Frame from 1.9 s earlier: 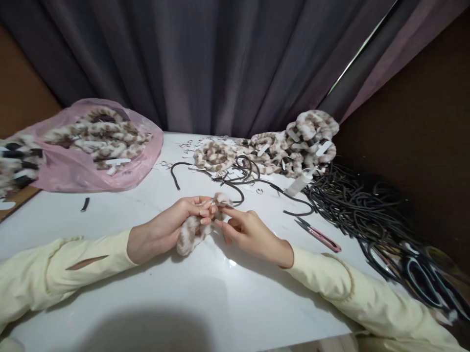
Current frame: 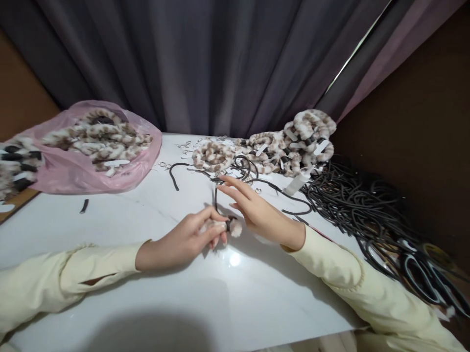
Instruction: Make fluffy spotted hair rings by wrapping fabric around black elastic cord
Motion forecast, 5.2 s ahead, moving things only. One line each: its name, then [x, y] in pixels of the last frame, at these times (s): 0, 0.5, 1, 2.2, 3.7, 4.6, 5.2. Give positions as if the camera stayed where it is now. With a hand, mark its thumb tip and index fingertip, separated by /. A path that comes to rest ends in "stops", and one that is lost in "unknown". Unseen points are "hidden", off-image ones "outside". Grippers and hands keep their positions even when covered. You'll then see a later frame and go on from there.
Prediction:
fluffy spotted hair ring: [222, 227] [197, 220] [212, 205] [221, 240] [217, 210] [219, 228] [219, 238]
black elastic cord: [220, 211] [211, 197] [233, 237] [232, 231] [220, 209] [232, 221] [233, 239]
left hand: [223, 225]/[224, 230] [209, 193]/[202, 206] [210, 217]/[220, 218] [219, 242]/[227, 241] [211, 211]/[212, 206] [216, 233]/[225, 229] [213, 248]/[231, 250]
right hand: [241, 206]/[219, 193] [218, 227]/[210, 195] [226, 220]/[223, 229] [235, 220]/[234, 230] [219, 218]/[230, 238] [240, 208]/[234, 212] [219, 222]/[224, 234]

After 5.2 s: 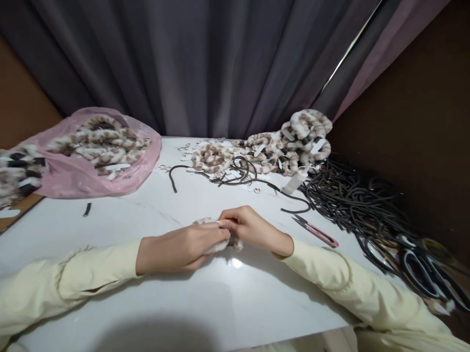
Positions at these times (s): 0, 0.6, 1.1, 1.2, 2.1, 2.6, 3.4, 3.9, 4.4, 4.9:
fluffy spotted hair ring: [219, 238] [220, 234] [229, 221] [230, 221] [224, 222] [225, 222] [221, 235] [223, 239] stops
black elastic cord: [232, 238] [234, 228] [236, 219] [237, 220] [230, 204] [231, 203] [225, 206] [231, 213] [245, 242] [231, 238]
left hand: [213, 247]/[231, 249] [227, 239]/[233, 229] [227, 222]/[236, 221] [225, 222]/[233, 226] [225, 203]/[224, 200] [225, 201]/[222, 192] [225, 217]/[216, 219] [227, 222]/[216, 223] [227, 222]/[222, 224] [228, 222]/[218, 225]
right hand: [219, 222]/[224, 234] [225, 212]/[230, 225] [225, 205]/[227, 212] [225, 203]/[228, 203] [229, 211]/[222, 207] [228, 209]/[221, 205] [233, 217]/[225, 194] [237, 222]/[231, 221] [230, 222]/[228, 223] [232, 220]/[234, 222]

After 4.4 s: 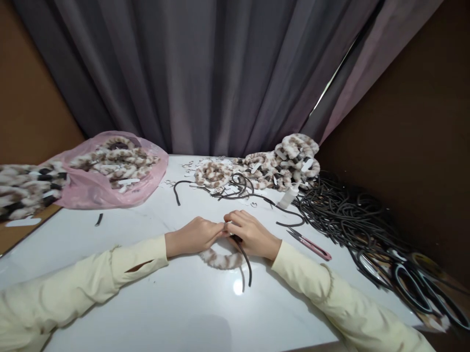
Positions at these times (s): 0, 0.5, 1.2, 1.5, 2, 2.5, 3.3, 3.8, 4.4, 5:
fluffy spotted hair ring: [222, 251] [223, 250] [215, 237] [212, 229] [210, 111] [218, 173] [212, 224] stops
black elastic cord: [242, 253] [229, 249] [257, 224] [272, 224] [267, 200] [267, 199] [251, 232] [240, 230] [237, 231] [234, 233]
left hand: [226, 233]/[220, 236] [226, 234]/[217, 237] [222, 220]/[215, 223] [224, 229]/[228, 216] [213, 97]/[210, 103] [229, 166]/[225, 167] [235, 233]/[226, 246] [233, 224]/[228, 237] [234, 241]/[227, 239] [227, 241]/[228, 241]
right hand: [228, 233]/[227, 234] [230, 232]/[231, 233] [270, 220]/[288, 236] [283, 230]/[280, 234] [259, 209]/[258, 204] [256, 212]/[254, 213] [233, 239]/[232, 240] [241, 232]/[230, 238] [238, 234]/[230, 237] [241, 229]/[235, 228]

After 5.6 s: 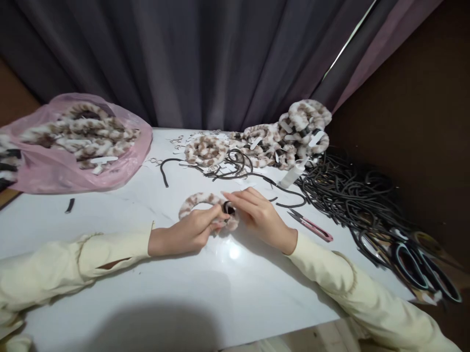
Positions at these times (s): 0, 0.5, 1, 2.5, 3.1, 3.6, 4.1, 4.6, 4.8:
fluffy spotted hair ring: [209, 212] [205, 214] [205, 214] [220, 223] [219, 204] [208, 207] [210, 214] [218, 205] [219, 207]
black elastic cord: [228, 207] [240, 195] [240, 197] [234, 226] [235, 198] [216, 187] [221, 208] [224, 217] [225, 217]
left hand: [219, 223]/[222, 228] [212, 212]/[211, 203] [213, 210]/[213, 203] [202, 229]/[230, 227] [225, 205]/[223, 203] [210, 200]/[207, 199] [213, 203]/[212, 203] [214, 214]/[219, 220] [215, 215]/[216, 223]
right hand: [240, 207]/[223, 199] [232, 223]/[219, 212] [219, 215]/[212, 210] [232, 212]/[230, 221] [250, 211]/[234, 212] [225, 222]/[222, 187] [217, 213]/[223, 231] [240, 234]/[240, 244] [246, 237]/[239, 243]

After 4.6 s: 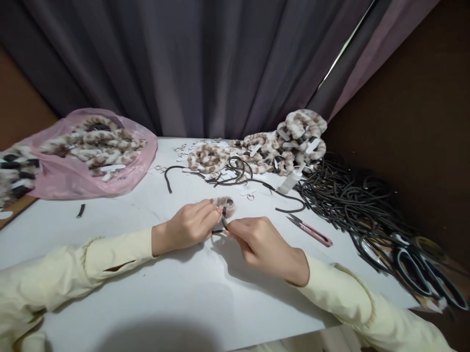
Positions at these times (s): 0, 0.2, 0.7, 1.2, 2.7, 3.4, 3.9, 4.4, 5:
fluffy spotted hair ring: [219, 209] [220, 211] [220, 214] [225, 235] [217, 222] [221, 222] [232, 238] stops
black elastic cord: [224, 221] [225, 221] [226, 226] [235, 228] [224, 205] [224, 215] [235, 215] stops
left hand: [215, 218]/[219, 224] [216, 219]/[217, 227] [218, 222]/[214, 232] [212, 230]/[235, 234] [223, 207]/[218, 211] [217, 207]/[219, 208] [219, 227]/[224, 233] [232, 227]/[236, 217] [234, 214]/[226, 226]
right hand: [240, 238]/[240, 247] [245, 240]/[239, 246] [234, 240]/[239, 249] [243, 216]/[239, 225] [224, 217]/[219, 219] [242, 231]/[238, 238] [239, 204]/[238, 213] [235, 208]/[235, 217] [237, 201]/[238, 212]

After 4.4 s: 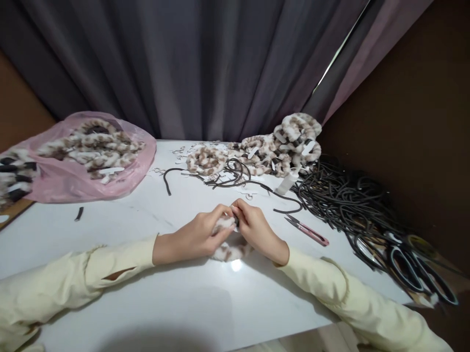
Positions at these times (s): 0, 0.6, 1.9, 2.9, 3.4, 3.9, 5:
fluffy spotted hair ring: [231, 241] [229, 241] [232, 229] [224, 227] [224, 231] [230, 240] [222, 224]
black elastic cord: [236, 218] [236, 217] [231, 215] [228, 207] [228, 211] [233, 217] [224, 202]
left hand: [231, 228]/[235, 218] [233, 215]/[226, 227] [226, 213]/[225, 221] [226, 198]/[213, 211] [227, 204]/[215, 214] [232, 214]/[218, 225] [227, 196]/[214, 207]
right hand: [234, 210]/[234, 218] [236, 202]/[236, 214] [251, 203]/[240, 200] [228, 216]/[228, 229] [245, 227]/[234, 228] [240, 215]/[240, 217] [231, 210]/[231, 206]

